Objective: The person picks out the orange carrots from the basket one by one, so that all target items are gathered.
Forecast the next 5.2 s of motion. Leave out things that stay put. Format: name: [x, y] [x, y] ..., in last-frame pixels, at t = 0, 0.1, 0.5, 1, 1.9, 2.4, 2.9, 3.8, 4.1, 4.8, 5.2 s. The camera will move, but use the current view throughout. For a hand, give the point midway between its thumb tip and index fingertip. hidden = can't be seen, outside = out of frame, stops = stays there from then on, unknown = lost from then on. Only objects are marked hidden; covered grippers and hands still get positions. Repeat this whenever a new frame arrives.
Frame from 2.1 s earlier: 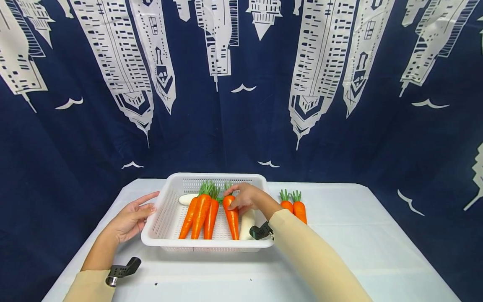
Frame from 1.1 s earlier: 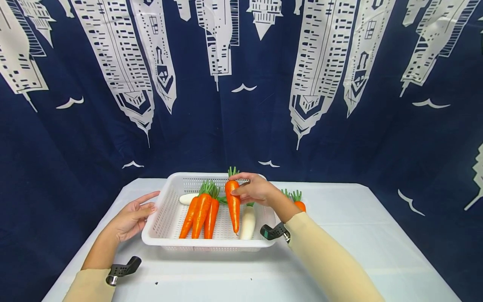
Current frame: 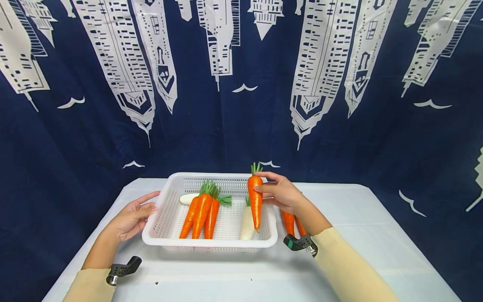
orange carrot: [256, 200] [258, 200] [269, 201] [280, 203] [302, 210] [313, 213] [316, 217] stops
right hand: [259, 181] [262, 181] [273, 181] [284, 183] [306, 191] [315, 195] [318, 200] [317, 205] stops

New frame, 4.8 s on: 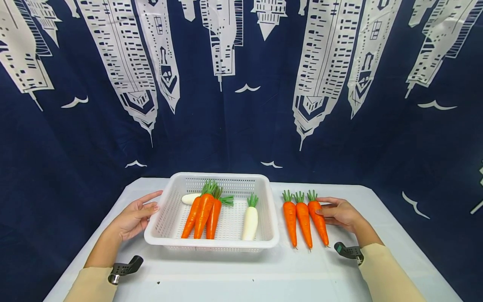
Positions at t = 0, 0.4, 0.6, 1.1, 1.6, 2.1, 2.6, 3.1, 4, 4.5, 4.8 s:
right hand: [320, 206] [320, 206] [320, 207] [321, 207] [321, 207] [321, 207] [322, 204] [317, 197] [298, 188] [277, 189] [264, 192]

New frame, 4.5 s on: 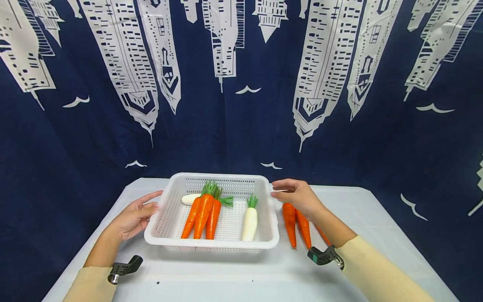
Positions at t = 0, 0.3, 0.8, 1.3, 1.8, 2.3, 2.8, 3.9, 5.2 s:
orange carrot: [202, 215] [202, 215] [202, 215] [202, 215] [202, 215] [202, 215] [202, 215] [203, 212] [227, 199]
right hand: [277, 190] [264, 193] [244, 200] [221, 199] [209, 200] [207, 202] [207, 202] [206, 201] [230, 181]

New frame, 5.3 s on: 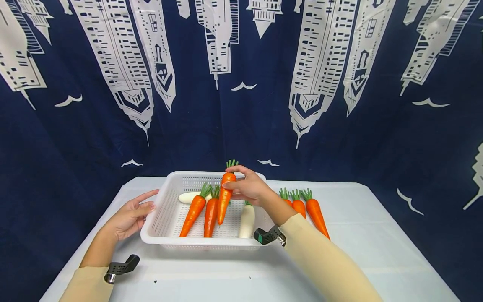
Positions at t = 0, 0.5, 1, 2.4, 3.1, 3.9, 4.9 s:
orange carrot: [226, 196] [239, 198] [254, 200] [302, 207] [323, 212] [328, 216] [328, 217]
right hand: [229, 178] [242, 178] [257, 180] [306, 188] [325, 196] [328, 201] [330, 205]

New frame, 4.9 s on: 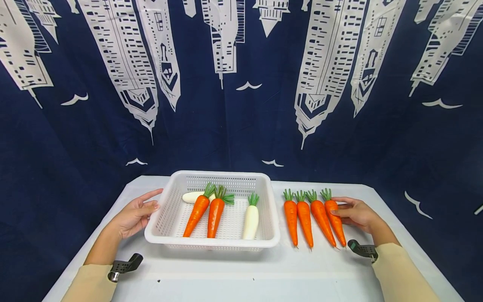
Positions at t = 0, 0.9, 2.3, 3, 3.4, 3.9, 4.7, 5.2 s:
right hand: [335, 207] [335, 208] [327, 194] [299, 199] [281, 201] [259, 201] [229, 199] [217, 196]

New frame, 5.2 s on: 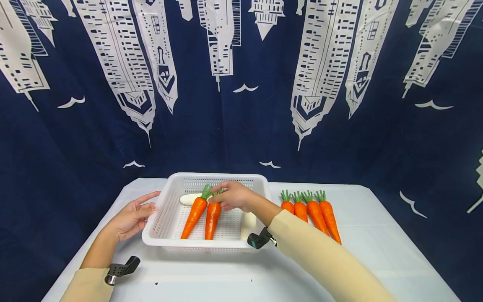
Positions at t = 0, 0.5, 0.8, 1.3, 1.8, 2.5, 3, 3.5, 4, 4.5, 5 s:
orange carrot: [212, 218] [212, 218] [212, 218] [212, 219] [212, 219] [218, 217] [221, 214] [224, 207] [229, 204] [237, 202] [247, 201]
right hand: [215, 198] [217, 202] [217, 204] [215, 208] [216, 208] [219, 205] [222, 199] [226, 191] [231, 186] [238, 183] [249, 182]

